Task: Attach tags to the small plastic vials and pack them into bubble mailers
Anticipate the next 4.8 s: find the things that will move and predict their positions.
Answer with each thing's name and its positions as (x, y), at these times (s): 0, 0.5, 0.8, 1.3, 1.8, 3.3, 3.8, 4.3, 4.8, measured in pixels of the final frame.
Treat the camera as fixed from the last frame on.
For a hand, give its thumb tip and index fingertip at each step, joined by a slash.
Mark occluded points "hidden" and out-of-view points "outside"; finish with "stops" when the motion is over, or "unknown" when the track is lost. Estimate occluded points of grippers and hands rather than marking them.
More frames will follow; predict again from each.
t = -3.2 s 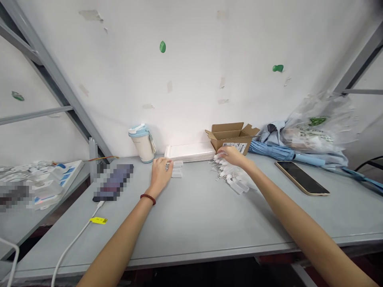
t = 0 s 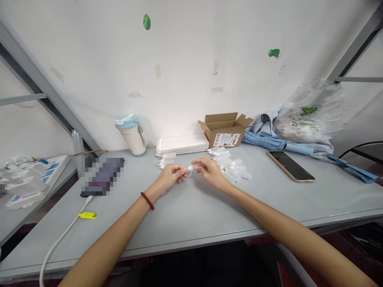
small clear plastic vial with white cap: (191, 168) (190, 165) (189, 165) (171, 158) (169, 155) stops
small clear plastic vial with white cap: hidden hidden hidden hidden hidden (215, 151) (217, 146) (212, 146) (193, 156)
left hand: (189, 170)/(187, 177) (185, 164)/(185, 172) (186, 164)/(183, 172) (164, 154)/(163, 160) (160, 153)/(159, 154) (173, 172)/(170, 160) (165, 175)/(165, 158) (169, 174)/(168, 165) (181, 162)/(181, 163)
right hand: (196, 167)/(190, 165) (195, 163)/(190, 161) (194, 163)/(190, 161) (214, 150)/(213, 145) (219, 151)/(217, 145) (220, 151)/(216, 148) (222, 146)/(217, 142) (216, 146)/(212, 143) (201, 154)/(199, 154)

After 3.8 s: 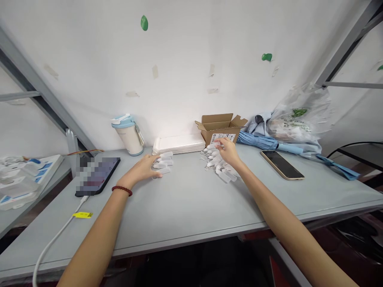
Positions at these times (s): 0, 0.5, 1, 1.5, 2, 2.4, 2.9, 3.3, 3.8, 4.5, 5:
small clear plastic vial with white cap: (213, 146) (209, 145) (190, 155) (189, 157) (188, 160) (188, 161) (188, 166) (188, 168) (189, 169) (190, 163) (189, 165)
left hand: (162, 175)/(162, 158) (166, 173)/(166, 165) (178, 161)/(178, 163) (179, 162)/(179, 165) (181, 164)/(180, 168) (181, 165)/(181, 169) (182, 170)/(183, 178) (182, 171)/(184, 179) (183, 173)/(185, 180) (183, 166)/(182, 172) (183, 169)/(183, 176)
right hand: (218, 146)/(213, 142) (212, 145)/(209, 143) (197, 154)/(195, 154) (195, 155)/(194, 157) (195, 156)/(194, 159) (194, 157)/(193, 160) (194, 162)/(194, 165) (194, 164)/(194, 168) (192, 166)/(193, 169) (195, 160)/(195, 163) (195, 161)/(195, 166)

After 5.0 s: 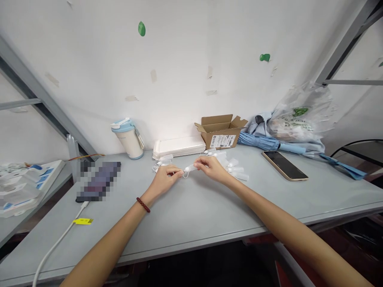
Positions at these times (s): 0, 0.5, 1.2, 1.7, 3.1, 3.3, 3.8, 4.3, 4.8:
small clear plastic vial with white cap: (190, 168) (190, 166) (176, 154) (166, 159) (166, 158) (166, 158) (166, 158) hidden hidden
small clear plastic vial with white cap: hidden hidden hidden hidden (216, 152) (215, 153) (210, 149) (194, 162) (194, 162)
left hand: (184, 172)/(183, 179) (182, 167)/(182, 176) (168, 159)/(167, 162) (159, 162)/(158, 164) (156, 158)/(156, 162) (156, 158)/(156, 163) (165, 157)/(165, 161) (187, 172)/(188, 172) (185, 169)/(184, 173)
right hand: (195, 164)/(195, 169) (196, 161)/(195, 166) (203, 154)/(200, 153) (221, 148)/(218, 149) (221, 155)/(219, 150) (221, 155)/(218, 151) (214, 145)/(212, 148) (200, 153)/(201, 159) (199, 154)/(200, 159)

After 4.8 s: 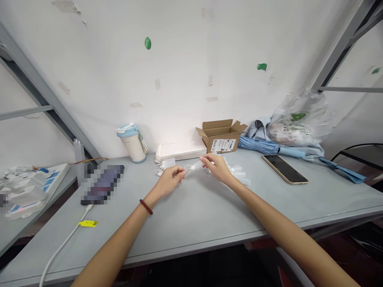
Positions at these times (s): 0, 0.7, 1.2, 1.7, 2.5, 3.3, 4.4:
small clear plastic vial with white cap: (196, 166) (196, 166) (195, 166) (193, 168) (192, 172) (193, 165) (168, 166)
left hand: (188, 172)/(186, 176) (188, 170)/(185, 176) (188, 170)/(185, 176) (186, 171)/(184, 176) (187, 174)/(185, 179) (182, 163)/(183, 173) (163, 167)/(160, 172)
right hand: (201, 157)/(202, 163) (200, 158)/(201, 163) (200, 158)/(200, 164) (197, 162)/(199, 168) (194, 165)/(197, 171) (199, 159)/(201, 166) (218, 159)/(216, 161)

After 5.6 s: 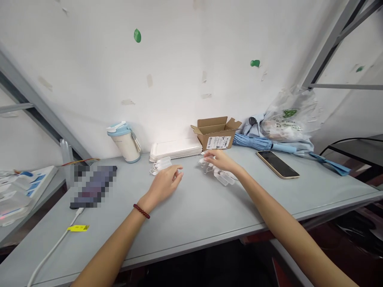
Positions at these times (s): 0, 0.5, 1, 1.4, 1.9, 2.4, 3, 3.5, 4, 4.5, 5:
small clear plastic vial with white cap: (205, 160) (191, 166) (193, 162) (192, 164) (191, 164) (191, 165) (188, 169) stops
left hand: (181, 173)/(183, 169) (186, 175)/(187, 179) (184, 174)/(183, 179) (184, 170)/(183, 175) (184, 169)/(183, 174) (184, 170)/(183, 174) (184, 171)/(182, 176) (185, 172)/(183, 176) (185, 169)/(183, 173) (180, 166)/(181, 170) (185, 168)/(181, 176)
right hand: (205, 159)/(204, 160) (194, 162)/(193, 163) (196, 157)/(196, 159) (194, 158)/(195, 161) (193, 159)/(194, 162) (193, 159)/(194, 162) (189, 164)/(189, 169) (189, 167)/(188, 170) (189, 162)/(189, 167) stops

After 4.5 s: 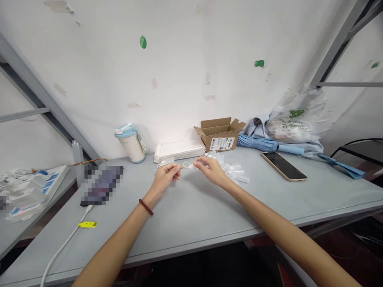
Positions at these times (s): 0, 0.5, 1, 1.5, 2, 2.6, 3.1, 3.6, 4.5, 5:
small clear plastic vial with white cap: (192, 166) (191, 168) (189, 170) (167, 166) (168, 167) (168, 167) hidden hidden hidden hidden
small clear plastic vial with white cap: hidden hidden hidden hidden hidden (214, 163) (211, 153) (188, 175) stops
left hand: (183, 166)/(184, 171) (188, 169)/(185, 177) (186, 171)/(183, 178) (161, 167)/(157, 173) (165, 179)/(156, 184) (165, 169)/(154, 177) (171, 165)/(165, 174) (186, 174)/(186, 180) (189, 175)/(186, 182) (189, 176)/(185, 183)
right hand: (194, 162)/(193, 167) (192, 163)/(192, 167) (191, 166)/(193, 170) (207, 156)/(207, 158) (218, 157)/(214, 158) (210, 165)/(210, 164) (208, 153)/(207, 157) (191, 173)/(193, 176) (189, 173)/(194, 180) (189, 173)/(193, 180)

